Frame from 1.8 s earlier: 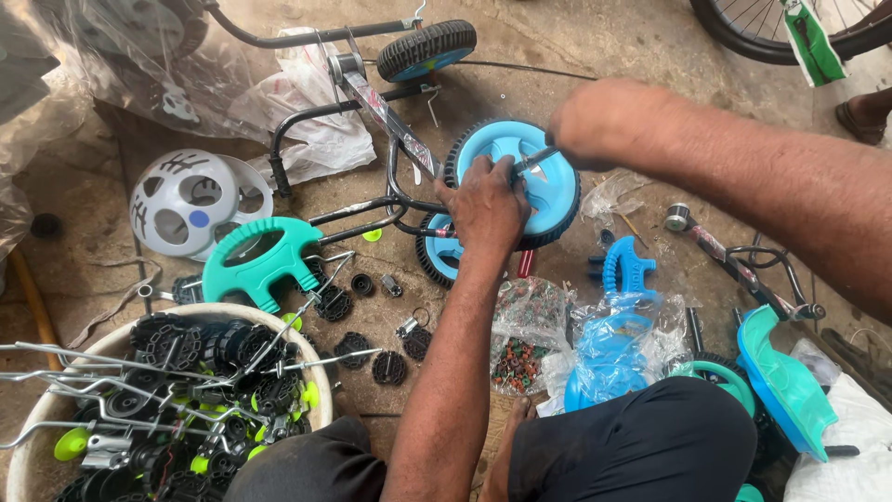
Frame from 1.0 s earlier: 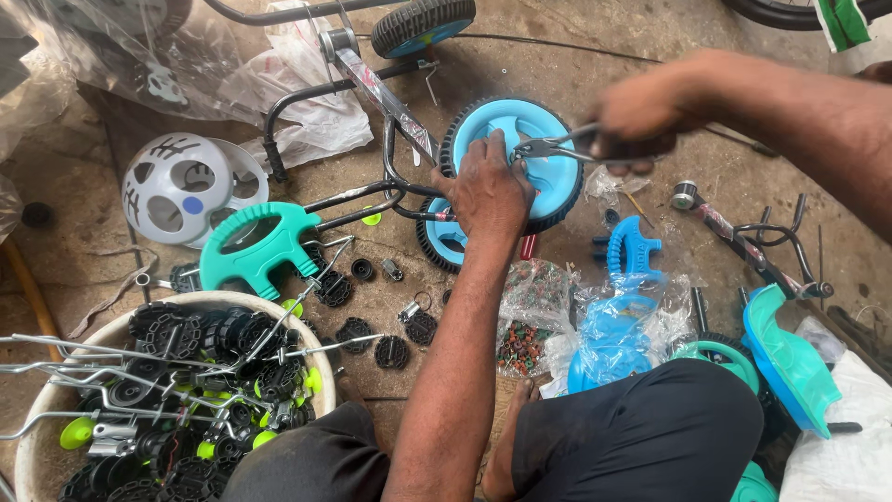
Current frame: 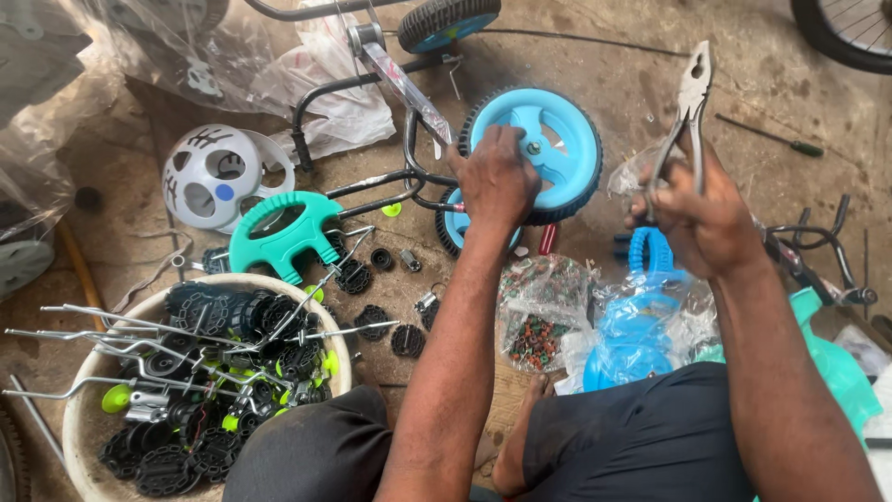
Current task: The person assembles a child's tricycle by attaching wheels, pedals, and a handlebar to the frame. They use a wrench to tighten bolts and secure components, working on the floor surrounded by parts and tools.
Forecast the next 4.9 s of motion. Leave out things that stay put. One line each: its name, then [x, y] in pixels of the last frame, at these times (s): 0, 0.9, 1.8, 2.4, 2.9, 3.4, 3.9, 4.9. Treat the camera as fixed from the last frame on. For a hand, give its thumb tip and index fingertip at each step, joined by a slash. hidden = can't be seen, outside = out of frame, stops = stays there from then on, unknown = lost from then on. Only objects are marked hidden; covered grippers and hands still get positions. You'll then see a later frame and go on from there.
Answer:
child's tricycle with blue wheels: [433, 123] [444, 118] [432, 72] [442, 105] [450, 111] [447, 120] stops
metal pliers: [689, 114] hidden [474, 338] stops
left hand: [512, 150]/[519, 136] [533, 141]/[533, 124] [522, 127]/[478, 77] [498, 172]/[473, 117] [511, 171]/[489, 112] [512, 167]/[493, 110] [510, 171]/[498, 105] [506, 174]/[496, 122]
right hand: [652, 180]/[650, 132] [455, 295]/[456, 288] [611, 135]/[598, 132] [539, 152]/[542, 123] [534, 151]/[527, 129] [521, 163]/[519, 139] [519, 153]/[521, 139] [527, 152]/[534, 130]

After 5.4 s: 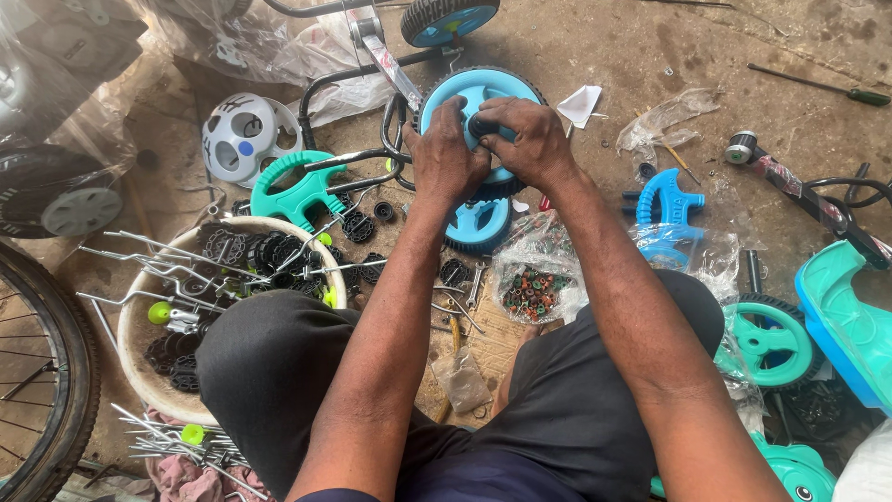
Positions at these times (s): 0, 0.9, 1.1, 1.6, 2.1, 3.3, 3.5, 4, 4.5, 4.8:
child's tricycle with blue wheels: [410, 95] [411, 98] [409, 98] [413, 96] [407, 91] [426, 111] [439, 119] [514, 124] [456, 115] [439, 123]
black plastic hub cap: [481, 125] [480, 128] [481, 127] [485, 127] [476, 125] [511, 136] [538, 141] [628, 181] hidden hidden
left hand: [478, 143]/[458, 101] [473, 150]/[459, 104] [471, 152]/[461, 103] [485, 158]/[489, 130] [435, 118]/[413, 99] [357, 173]/[352, 185] [357, 169]/[355, 176] [380, 86]/[406, 103] [387, 32]/[406, 70] [384, 38]/[385, 57]
right hand: [484, 138]/[481, 121] [512, 96]/[510, 91] [518, 103]/[512, 92] [519, 107]/[512, 96] [484, 133]/[474, 103] [560, 134]/[548, 93] [577, 139]/[573, 109] [675, 186]/[673, 173] [605, 204]/[605, 191] [542, 219]/[548, 206]

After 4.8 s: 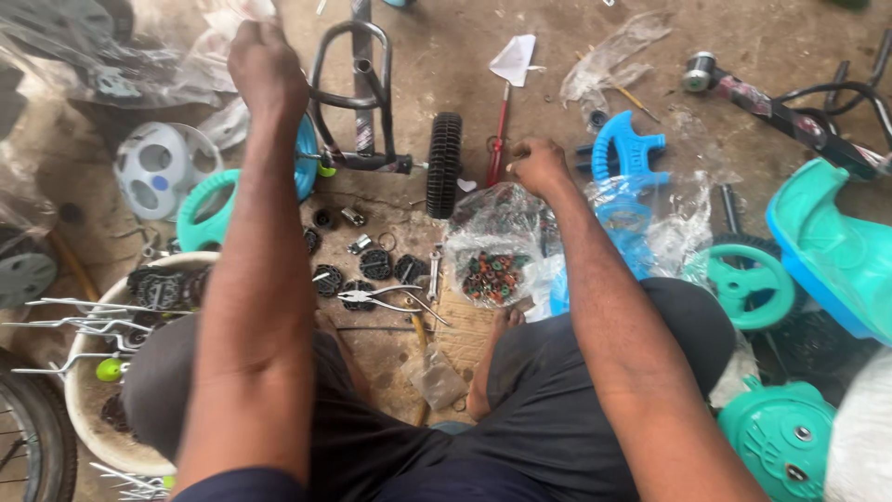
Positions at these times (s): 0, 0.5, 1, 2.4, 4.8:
child's tricycle with blue wheels: [364, 91] [374, 91] [374, 97] [373, 93] [376, 112]
left hand: [269, 10]/[281, 32] [308, 53]/[306, 56] [319, 60]/[311, 60] [315, 66]/[310, 64] [170, 75]/[165, 86]
right hand: [513, 166]/[517, 150] [462, 188]/[465, 169] [457, 187]/[459, 170] [460, 172]/[463, 168] [538, 54]/[541, 45]

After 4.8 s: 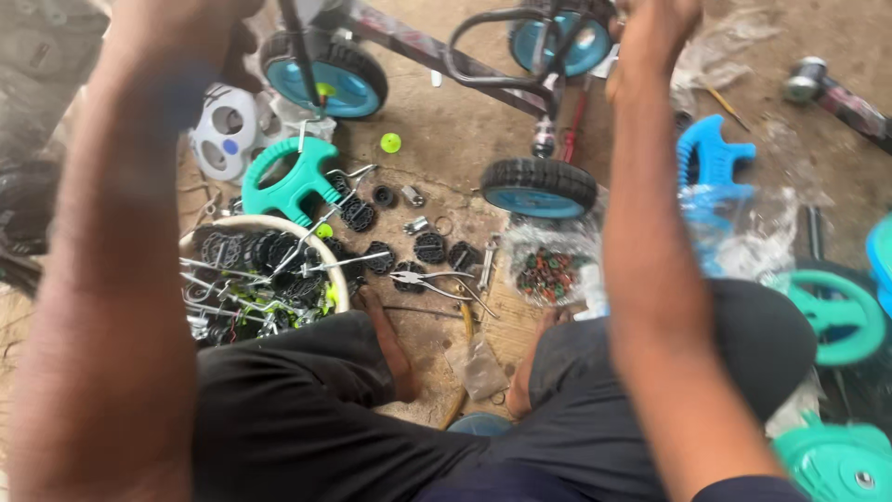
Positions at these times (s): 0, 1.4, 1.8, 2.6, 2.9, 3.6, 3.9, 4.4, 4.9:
child's tricycle with blue wheels: [453, 63] [472, 89] [503, 85] [477, 66] [476, 66] [468, 57] [463, 65] stops
black plastic hub cap: [383, 197] [383, 197] [383, 197] [383, 197] [383, 197] [480, 206] [521, 210] [516, 214] [522, 207]
left hand: [247, 3]/[240, 16] [494, 190]/[491, 149] [438, 109]/[434, 90] [525, 163]/[508, 131] [534, 171]/[514, 140] stops
right hand: [644, 8]/outside [434, 252]/[436, 242] [444, 229]/[445, 223] [415, 249]/[420, 241] [391, 211]/[397, 195] [470, 211]/[466, 215] [527, 211]/[522, 211] [519, 220]/[514, 218] [522, 214]/[519, 207]

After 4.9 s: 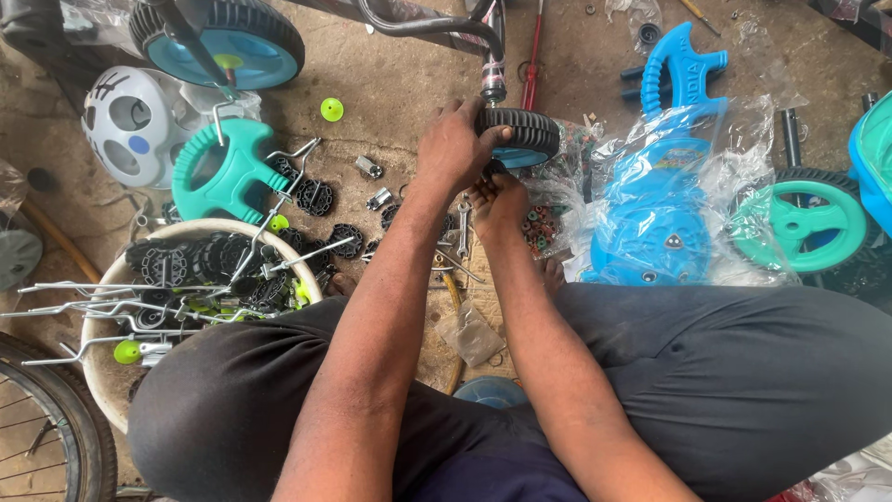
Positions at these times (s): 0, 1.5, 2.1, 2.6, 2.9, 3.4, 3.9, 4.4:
right hand: [494, 177]/[490, 169] [487, 169]/[495, 163] [500, 166]/[496, 160] [512, 168]/[489, 166] [496, 164]/[499, 163] [489, 166]/[503, 159] [487, 166]/[501, 162] [509, 160]/[490, 153]

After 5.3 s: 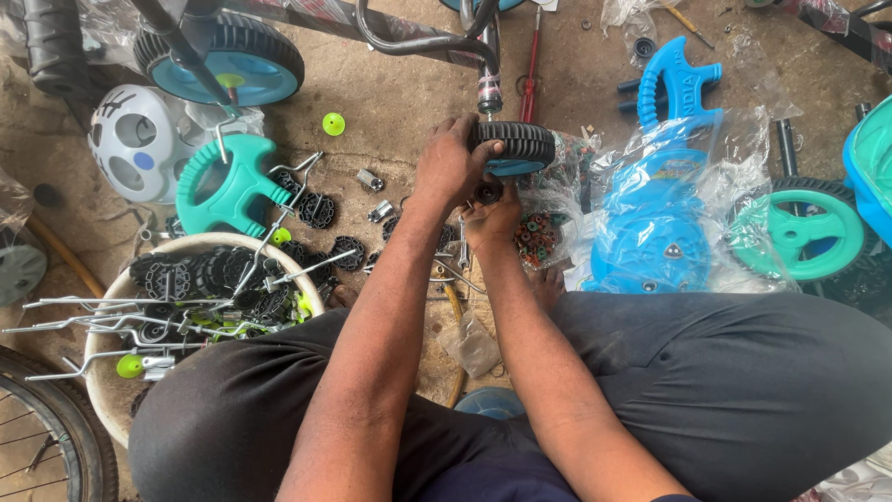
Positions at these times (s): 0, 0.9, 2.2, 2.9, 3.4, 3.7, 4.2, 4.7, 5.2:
child's tricycle with blue wheels: [401, 31] [402, 35] [401, 34] [398, 35] [385, 19] [394, 30] [397, 40] [403, 43] [405, 42]
black plastic hub cap: [644, 47] [644, 47] [644, 47] [644, 47] [635, 7] [629, 43] [501, 193] hidden hidden
right hand: [512, 177]/[491, 178] [483, 188]/[489, 171] [489, 175]/[490, 169] [645, 63]/[648, 65] [634, 49]/[632, 31] [642, 53]/[641, 52] [531, 180]/[515, 178] [497, 164]/[480, 152] [480, 168]/[476, 161]

